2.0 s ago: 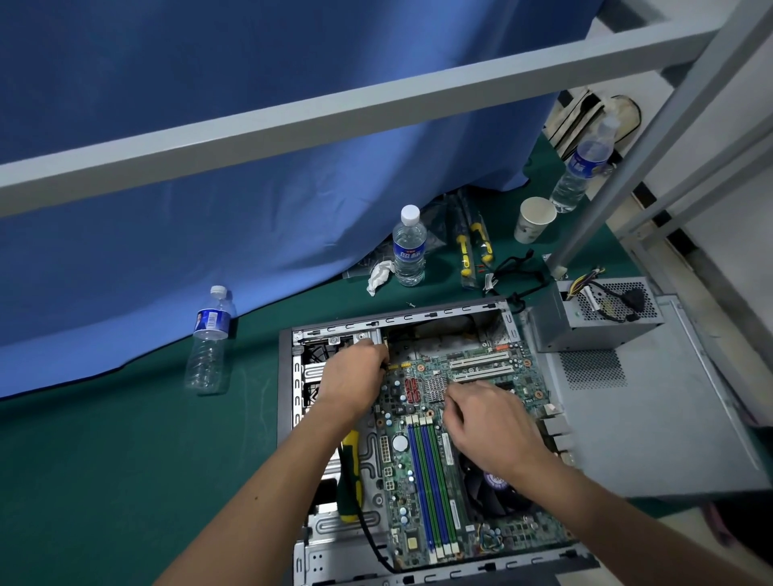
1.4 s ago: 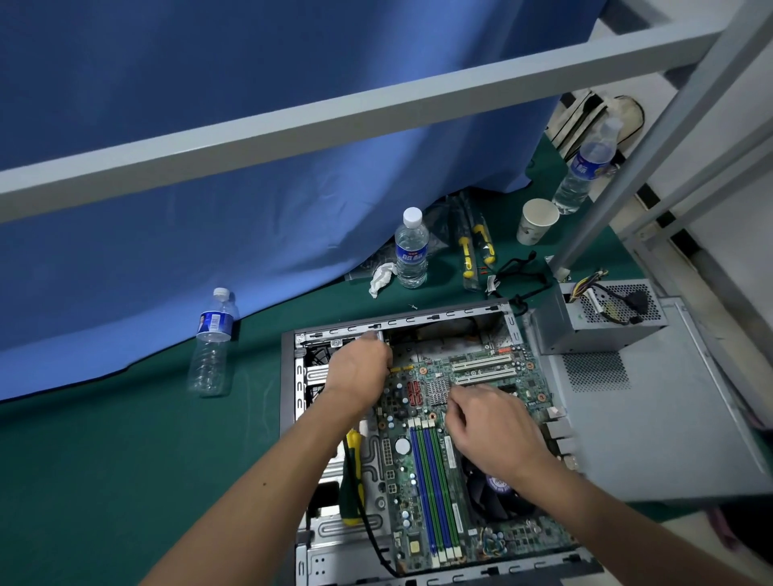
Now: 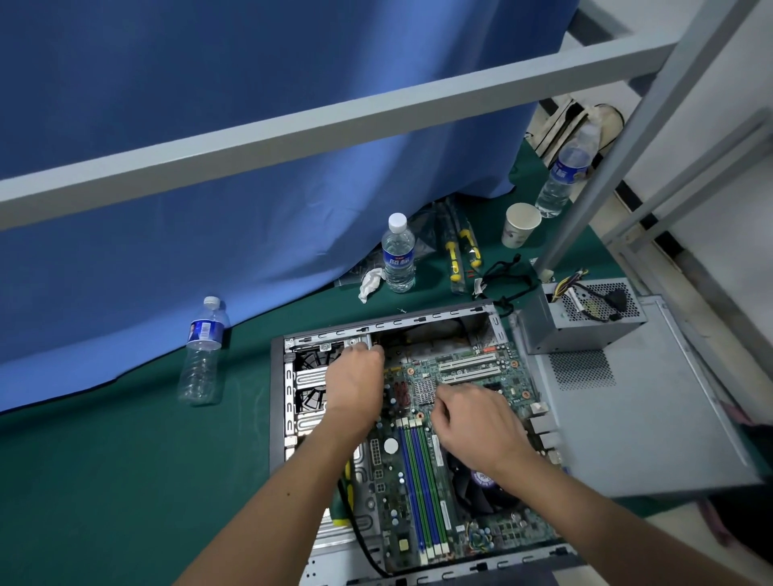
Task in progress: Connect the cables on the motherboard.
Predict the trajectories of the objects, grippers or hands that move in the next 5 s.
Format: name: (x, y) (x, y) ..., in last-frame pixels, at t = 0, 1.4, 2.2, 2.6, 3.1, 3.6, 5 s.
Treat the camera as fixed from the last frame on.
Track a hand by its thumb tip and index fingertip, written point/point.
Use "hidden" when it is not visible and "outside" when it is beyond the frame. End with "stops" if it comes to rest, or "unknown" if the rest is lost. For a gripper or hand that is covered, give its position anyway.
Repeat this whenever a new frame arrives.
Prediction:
green motherboard with CPU fan: (461, 453) (464, 453) (462, 452) (463, 452) (465, 456) (451, 403) (451, 385)
long black case cable: (348, 507) (343, 507) (342, 507) (341, 508) (422, 488) (421, 445) (372, 423)
left hand: (355, 375)/(371, 361) (361, 371)/(367, 370) (358, 368)/(360, 372) (368, 378)/(356, 365) (383, 433)/(384, 437) (378, 413)/(369, 383) (492, 371)/(471, 351)
right hand: (435, 398)/(437, 409) (438, 397)/(437, 408) (438, 397)/(438, 409) (438, 396)/(440, 410) (427, 455)/(452, 408) (423, 393)/(447, 362) (591, 347)/(591, 318)

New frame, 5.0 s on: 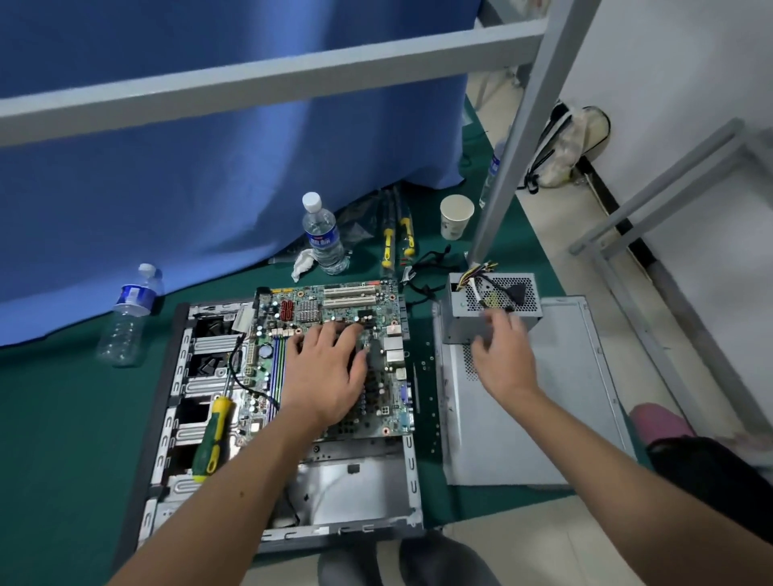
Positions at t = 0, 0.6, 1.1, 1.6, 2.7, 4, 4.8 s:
short black adapter cable with white label: (486, 294) (485, 292) (409, 298) (345, 341) (337, 332) (352, 347) (365, 353)
left hand: (361, 348)/(356, 329) (358, 349)/(354, 329) (368, 346)/(361, 314) (342, 348)/(349, 353) (338, 358)/(343, 366) (355, 388)/(352, 400) (360, 379)/(368, 385)
right hand: (477, 336)/(482, 308) (495, 303)/(492, 304) (447, 305)/(431, 310) (380, 312)/(370, 330) (360, 351)/(375, 356) (413, 346)/(409, 350) (408, 367)/(403, 366)

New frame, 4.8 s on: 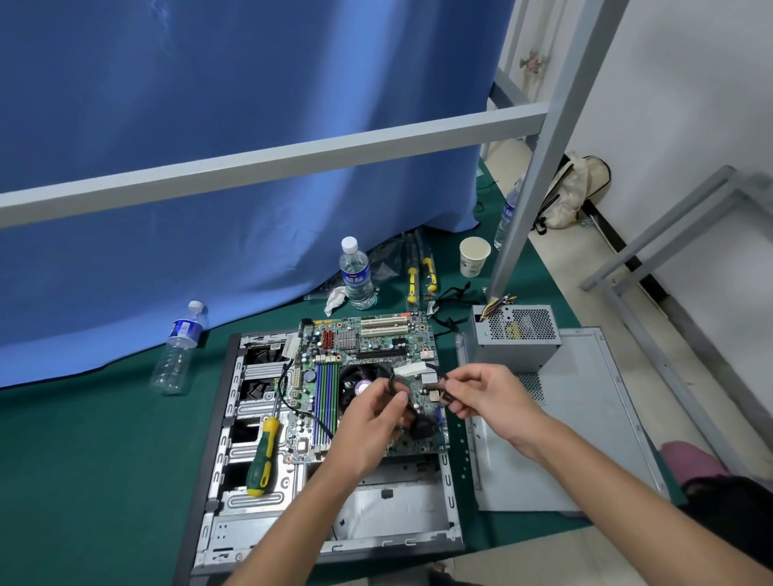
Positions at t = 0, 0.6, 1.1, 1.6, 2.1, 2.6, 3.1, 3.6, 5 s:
short black adapter cable with white label: (407, 372) (408, 411) (403, 417) (402, 422) (403, 427) (420, 427) (398, 427) (393, 434) (394, 434)
left hand: (404, 395)/(410, 401) (413, 434)/(417, 442) (401, 436)/(404, 449) (404, 444)/(408, 455) (374, 416)/(367, 369) (364, 425)/(367, 362) stops
right hand: (445, 385)/(440, 385) (440, 416)/(435, 411) (434, 416)/(427, 408) (436, 414)/(430, 405) (436, 416)/(428, 411) (441, 415)/(432, 408) (431, 416)/(427, 409) (423, 421)/(422, 413) (431, 417)/(427, 416)

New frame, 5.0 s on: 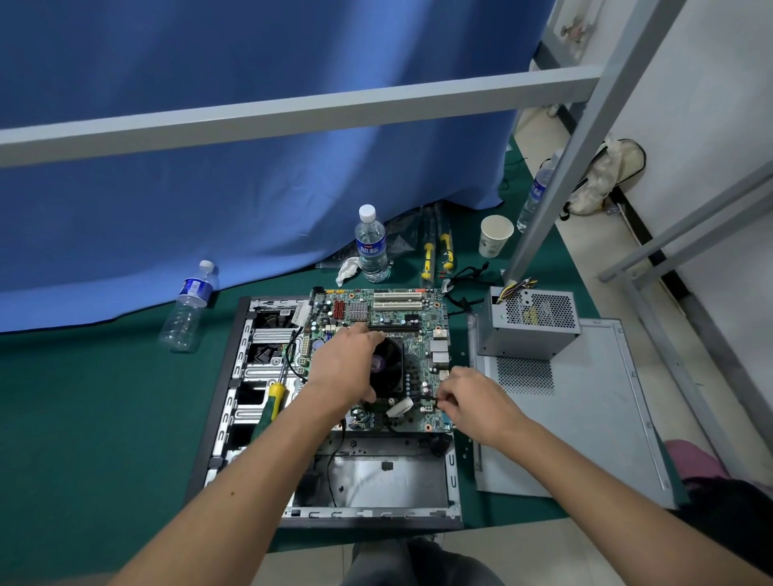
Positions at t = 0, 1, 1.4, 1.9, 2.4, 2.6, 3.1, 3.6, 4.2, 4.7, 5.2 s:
short black adapter cable with white label: (400, 410) (397, 410) (395, 409) (393, 408) (414, 410) (417, 412) (410, 426) (407, 424) (418, 423) (451, 434) (374, 408)
long black case cable: (295, 372) (295, 372) (295, 372) (295, 372) (295, 372) (295, 372) (295, 372) (295, 372) (295, 372) (295, 372) (308, 389)
left hand: (371, 399)/(378, 332) (370, 401)/(377, 335) (370, 399)/(377, 334) (370, 400)/(378, 334) (370, 400)/(378, 333) (371, 400)/(378, 333) (370, 397)/(376, 331) (399, 411)/(397, 389) (400, 437)/(401, 422) (430, 386)/(430, 393) (327, 376)/(300, 384)
right hand: (439, 396)/(435, 395) (449, 404)/(441, 405) (452, 403)/(442, 403) (453, 395)/(439, 400) (457, 397)/(437, 399) (458, 395)/(436, 400) (449, 396)/(435, 401) (434, 402)/(429, 396) (460, 428)/(447, 424) (440, 449)/(437, 435) (432, 348)/(415, 342)

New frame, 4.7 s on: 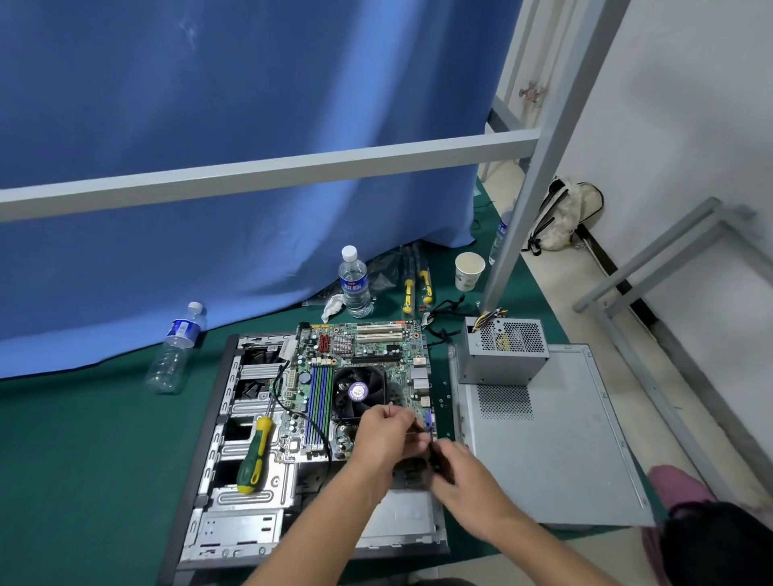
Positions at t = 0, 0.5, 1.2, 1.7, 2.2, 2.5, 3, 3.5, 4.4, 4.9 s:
green motherboard with CPU fan: (359, 389) (360, 389) (350, 388) (356, 388) (389, 404) (385, 433) (374, 410) (361, 422) (357, 427) (364, 429)
short black adapter cable with white label: (425, 445) (333, 408) stops
long black case cable: (304, 416) (302, 418) (309, 494) stops
left hand: (410, 410)/(411, 416) (313, 407)/(288, 416) (327, 389)/(312, 371) (338, 396)/(330, 390) (355, 430)/(367, 376) (354, 473)/(360, 398) (339, 457)/(347, 402) (331, 454)/(338, 403) (324, 454)/(337, 411) (339, 462)/(347, 409)
right hand: (423, 473)/(420, 459) (411, 374)/(395, 369) (378, 391)/(374, 364) (376, 383)/(372, 367) (381, 382)/(384, 370) (378, 398)/(384, 391) (355, 407)/(361, 389) (360, 427)/(358, 403) (394, 443)/(375, 418) (403, 398)/(392, 397)

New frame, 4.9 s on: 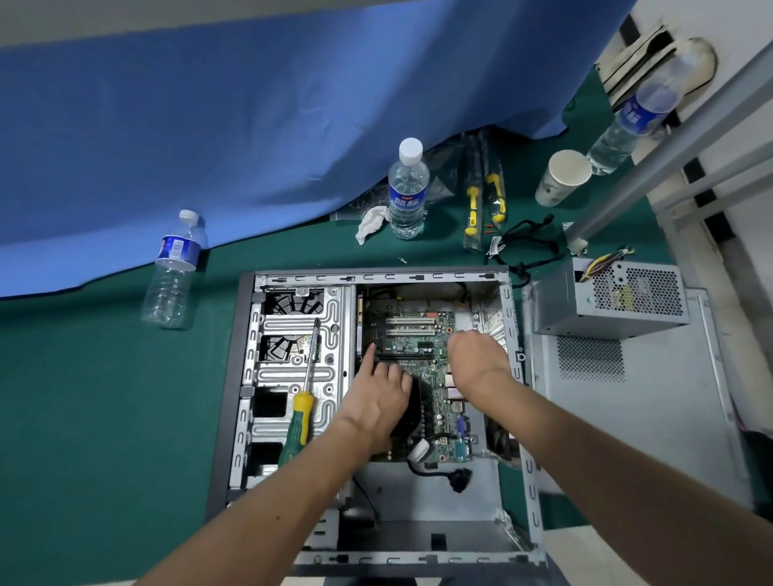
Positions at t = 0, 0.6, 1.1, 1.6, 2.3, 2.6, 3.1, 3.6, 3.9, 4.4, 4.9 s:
green motherboard with CPU fan: (418, 387) (419, 381) (418, 382) (419, 383) (421, 381) (422, 382) (424, 380) (431, 373) stops
left hand: (393, 432)/(400, 367) (397, 430)/(405, 367) (402, 425)/(407, 362) (398, 427)/(407, 361) (403, 424)/(413, 355) (409, 423)/(410, 362) (419, 419)/(412, 363) (426, 417)/(421, 360) (428, 416)/(429, 359) (432, 415)/(433, 361) (435, 415)/(437, 354)
right hand: (475, 361)/(458, 355) (451, 332)/(460, 303) (442, 341)/(428, 319) (428, 336)/(387, 293) (459, 301)/(436, 289) (474, 268)/(476, 267) (490, 258)/(480, 266) (487, 259)/(481, 272) (483, 260)/(478, 271) stops

